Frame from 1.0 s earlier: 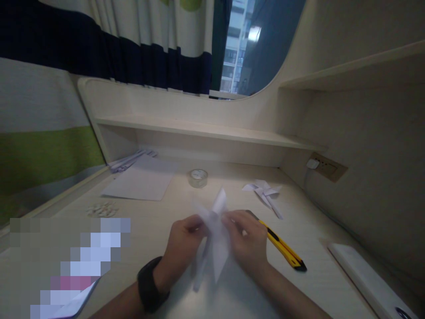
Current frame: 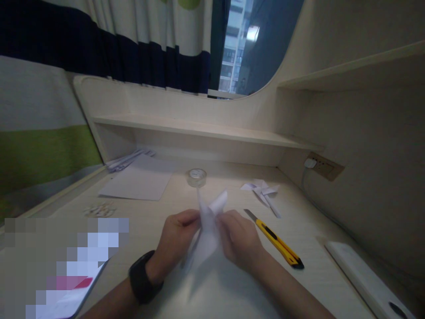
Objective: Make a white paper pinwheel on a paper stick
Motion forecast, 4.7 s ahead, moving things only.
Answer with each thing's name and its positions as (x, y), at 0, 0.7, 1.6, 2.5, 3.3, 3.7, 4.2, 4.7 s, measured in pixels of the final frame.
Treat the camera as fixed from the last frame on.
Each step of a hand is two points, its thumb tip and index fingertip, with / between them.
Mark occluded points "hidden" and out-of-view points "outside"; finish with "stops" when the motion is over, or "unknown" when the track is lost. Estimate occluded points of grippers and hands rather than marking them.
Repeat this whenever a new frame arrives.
white paper pinwheel on a paper stick: (209, 222) (214, 224) (196, 213) (213, 196) (200, 187) (206, 190) (206, 187) (212, 191)
right hand: (222, 226)/(216, 225) (223, 224)/(218, 227) (213, 228)/(212, 227) (208, 222)/(207, 226) (220, 209)/(221, 203) (223, 208)/(226, 203) (218, 205)/(219, 187) (221, 203)/(218, 192)

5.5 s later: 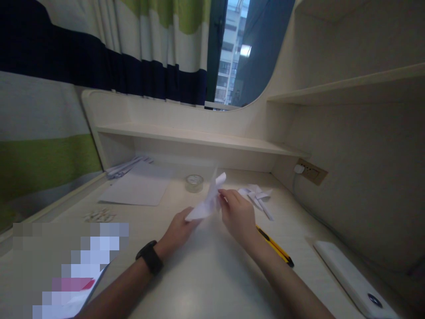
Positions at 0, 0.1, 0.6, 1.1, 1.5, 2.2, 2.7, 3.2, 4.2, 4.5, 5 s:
white paper pinwheel on a paper stick: (213, 197) (215, 198) (214, 200) (204, 203) (200, 202) (200, 202) (204, 195) (205, 200) (204, 199) (196, 191) (202, 191)
left hand: (203, 217)/(204, 217) (204, 220)/(206, 216) (207, 222)/(207, 201) (205, 210)/(205, 194) (203, 208)/(204, 200) (199, 210)/(201, 198) (199, 210)/(198, 198) (199, 211)/(200, 200) (202, 213)/(201, 204) (199, 207)/(200, 210) (200, 208)/(206, 204)
right hand: (222, 199)/(218, 194) (224, 199)/(219, 196) (222, 202)/(217, 200) (212, 202)/(210, 202) (209, 202)/(209, 200) (209, 200)/(209, 200) (213, 198)/(212, 198) (213, 202)/(210, 201) (214, 202)/(211, 198) (216, 205)/(218, 189) (215, 207)/(212, 195)

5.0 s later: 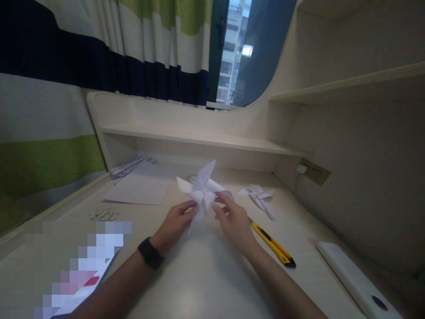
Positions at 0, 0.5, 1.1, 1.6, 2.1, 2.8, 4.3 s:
white paper pinwheel on a paper stick: (203, 191) (214, 189) (214, 181) (211, 184) (208, 183) (204, 183) (253, 188)
left hand: (201, 207)/(207, 204) (202, 213)/(210, 211) (211, 222)/(214, 216) (212, 220)/(211, 220) (210, 219)/(210, 220) (207, 221)/(207, 223) (216, 235)/(215, 232)
right hand: (216, 206)/(214, 195) (224, 196)/(226, 194) (210, 210)/(213, 192) (217, 204)/(216, 218) (220, 199)/(221, 207) (190, 210)/(187, 221) (256, 203)/(258, 201)

